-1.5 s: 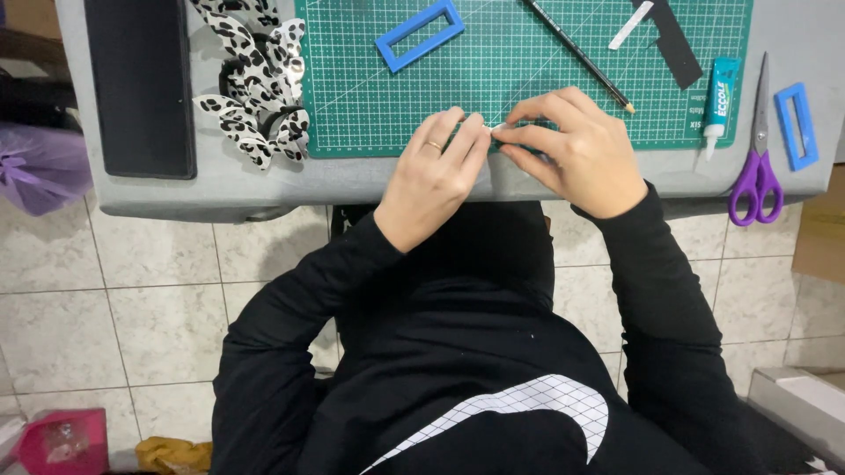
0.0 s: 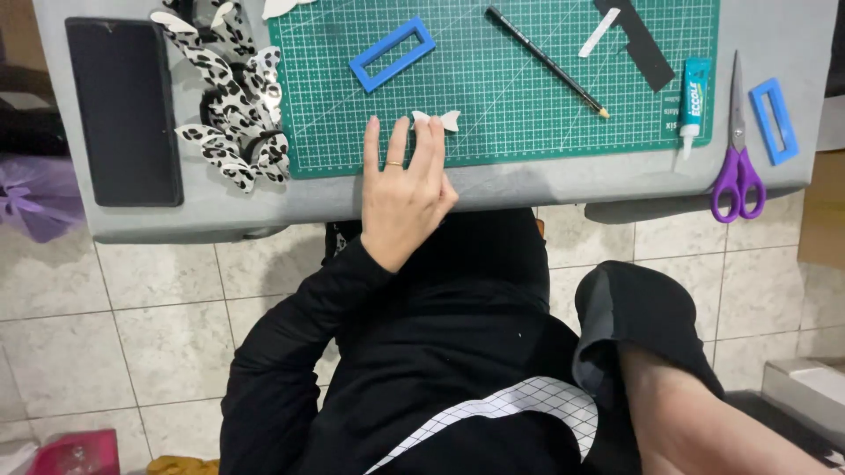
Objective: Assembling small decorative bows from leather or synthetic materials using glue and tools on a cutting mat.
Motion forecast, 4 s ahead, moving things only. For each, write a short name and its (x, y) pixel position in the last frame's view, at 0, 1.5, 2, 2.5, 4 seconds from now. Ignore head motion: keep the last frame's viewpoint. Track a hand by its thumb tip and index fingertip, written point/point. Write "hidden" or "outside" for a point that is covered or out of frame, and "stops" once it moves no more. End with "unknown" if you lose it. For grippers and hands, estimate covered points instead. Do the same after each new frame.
short white strip: hidden hidden (468, 61) (484, 56) (484, 56)

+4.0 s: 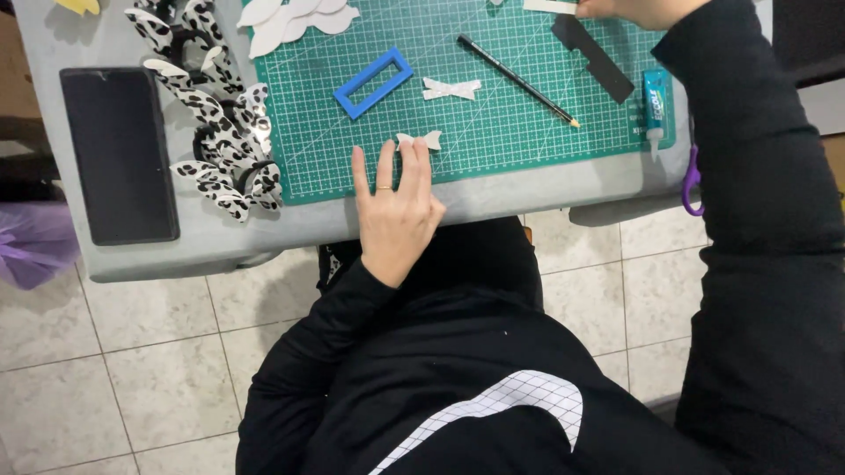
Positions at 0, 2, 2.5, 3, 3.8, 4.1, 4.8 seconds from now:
small white bow: (420, 140) (377, 129) (371, 124) (391, 131) (420, 135) stops
blue strip with white backing: (554, 7) (477, 114) stops
blue and white bows: hidden hidden hidden hidden (525, 130) (516, 153) (509, 140)
left hand: (425, 190)/(415, 139) (432, 180)/(410, 129) (436, 180)/(413, 133) (441, 191)/(421, 139) (441, 186)/(421, 123) (483, 150)/(486, 104) (498, 124)/(505, 146)
right hand: (582, 9)/(593, 2) outside outside outside (532, 125)/(511, 91) (529, 131)/(505, 104) (519, 129)/(512, 75)

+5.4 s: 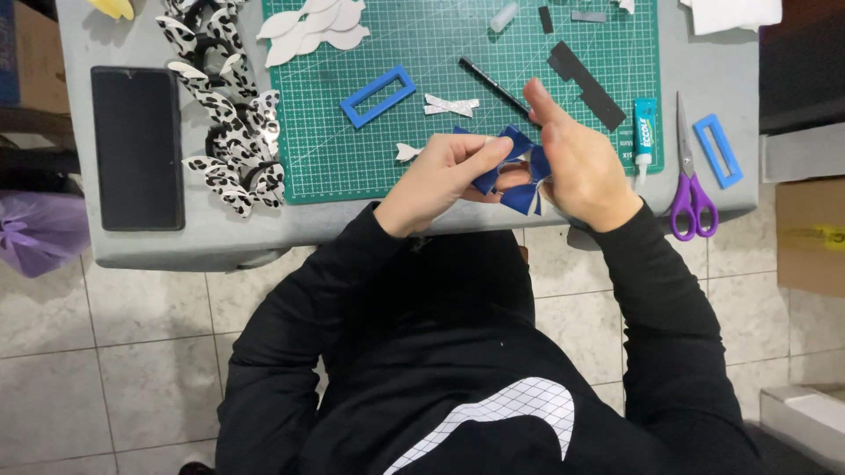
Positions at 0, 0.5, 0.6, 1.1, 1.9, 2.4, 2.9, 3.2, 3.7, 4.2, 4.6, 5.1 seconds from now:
blue strip with white backing: (463, 132) (463, 132) (463, 132) (463, 132) (463, 132) (463, 132) (463, 132) (485, 139) (504, 120) (539, 193) (532, 193) (520, 195)
blue and white bows: (514, 169) (506, 178) (501, 178) (505, 150) (508, 165) (516, 178) (515, 181) (468, 160) (472, 159) (486, 162) (488, 160) (491, 155)
left hand: (505, 141)/(520, 166) (506, 149)/(517, 154) (507, 155)/(515, 161) (499, 167)/(519, 160) (511, 168)/(527, 179) (523, 196)/(526, 184) (511, 197)/(517, 157) (463, 173)/(466, 141) (460, 173)/(462, 139) (469, 174)/(471, 138) (470, 172)/(473, 136) (465, 164)/(470, 127)
right hand: (534, 146)/(537, 117) (532, 154)/(472, 96) (519, 159)/(467, 94) (519, 197)/(488, 82) (531, 181)/(519, 138) (533, 190)/(523, 151) (537, 205)/(547, 153) (506, 150)/(507, 123) (509, 133)/(509, 111) (527, 179)/(561, 178) (518, 179)/(558, 174) (512, 186)/(531, 184)

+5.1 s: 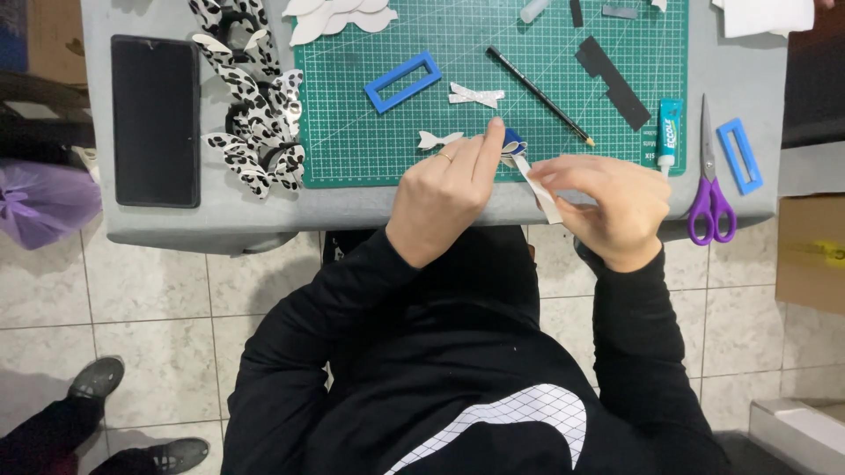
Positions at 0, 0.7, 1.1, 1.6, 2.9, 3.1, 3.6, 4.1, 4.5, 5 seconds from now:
blue strip with white backing: (539, 189) (542, 191) (541, 191) (538, 188) (531, 169) (527, 167) (531, 166) (533, 166) (537, 158) (536, 149)
right hand: (532, 179)/(553, 177) (539, 177)/(555, 167) (537, 178)/(552, 168) (539, 176)/(551, 166) (551, 166)/(541, 156) (551, 168)/(537, 155) (540, 162)/(547, 161) (549, 154)/(552, 155) (543, 175)/(547, 171) (545, 154)/(550, 148)

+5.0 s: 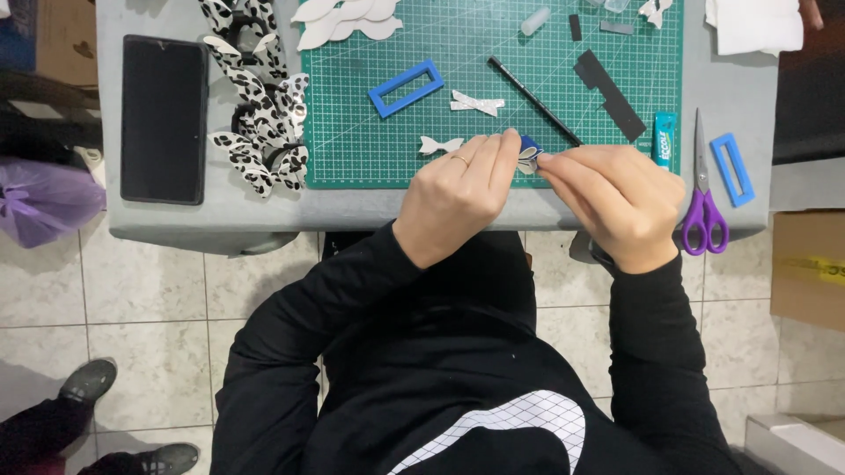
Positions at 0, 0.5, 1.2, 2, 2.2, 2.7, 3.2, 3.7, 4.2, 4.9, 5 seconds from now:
blue strip with white backing: (540, 157) (542, 156) (542, 154) (538, 156) (537, 157) (530, 184) (532, 184) (533, 190) hidden hidden hidden
blue and white bows: (527, 154) (528, 154) (530, 154) (528, 159) (527, 160) (512, 182) (513, 182) (514, 185) (131, 9) (158, 4) (158, 3)
left hand: (498, 158)/(504, 130) (501, 160)/(506, 129) (505, 160)/(512, 128) (504, 159)/(514, 135) (514, 173)/(517, 148) (516, 182)/(522, 191) (516, 186)/(523, 195) (518, 195)/(516, 195) (152, 2)/(142, 10) (144, 25)/(136, 14) (145, 26)/(130, 10)
right hand: (547, 163)/(553, 157) (547, 159)/(556, 157) (552, 163)/(552, 155) (550, 154)/(558, 151) (546, 180)/(550, 156) (528, 202)/(529, 150) (527, 198)/(533, 145) (531, 205)/(542, 140) (533, 175)/(550, 148) (532, 171)/(545, 150) (532, 173)/(544, 151)

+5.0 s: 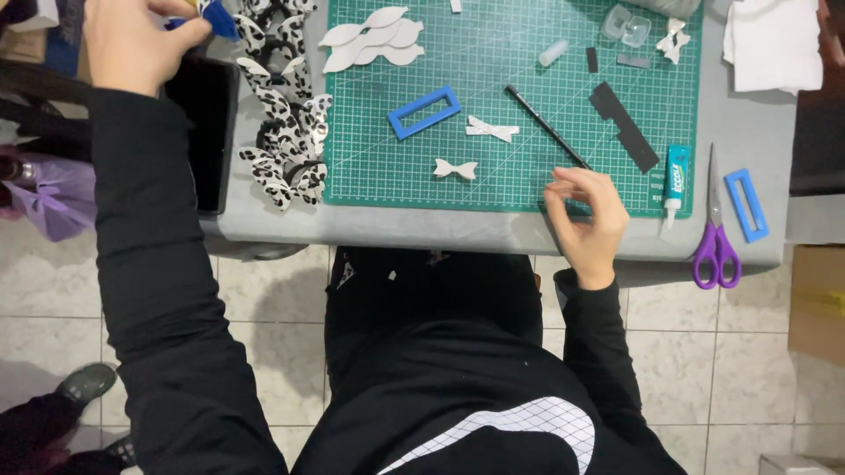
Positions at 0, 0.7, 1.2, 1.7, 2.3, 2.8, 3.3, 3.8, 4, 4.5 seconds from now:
small white bow: (456, 169) (456, 169) (456, 169) (456, 169) (456, 169) (458, 172) (424, 167) (420, 164) stops
blue and white bows: (206, 18) (228, 44) stops
small white bow: (673, 36) (673, 36) (673, 36) (673, 36) hidden hidden (669, 51) (678, 54) (582, 118) (505, 189)
small white bow: (668, 50) (668, 50) (668, 50) (668, 50) hidden hidden hidden hidden (628, 94) (639, 124)
left hand: (192, 39)/(181, 25) (179, 102)/(190, 81) (437, 258)/(422, 263) (456, 283)/(413, 298) (463, 209)/(447, 183) (442, 184)/(441, 151) (413, 186)/(408, 158) (443, 197)/(443, 170) (480, 190)/(482, 160) (481, 201)/(486, 172)
right hand: (549, 190)/(562, 169) (553, 191)/(562, 176) (560, 190)/(575, 172) (561, 194)/(566, 182) (552, 196)/(557, 190) (655, 148)/(657, 137) (675, 65)/(680, 62) (679, 80)/(684, 74) (589, 146)/(586, 133) (609, 130)/(609, 120)

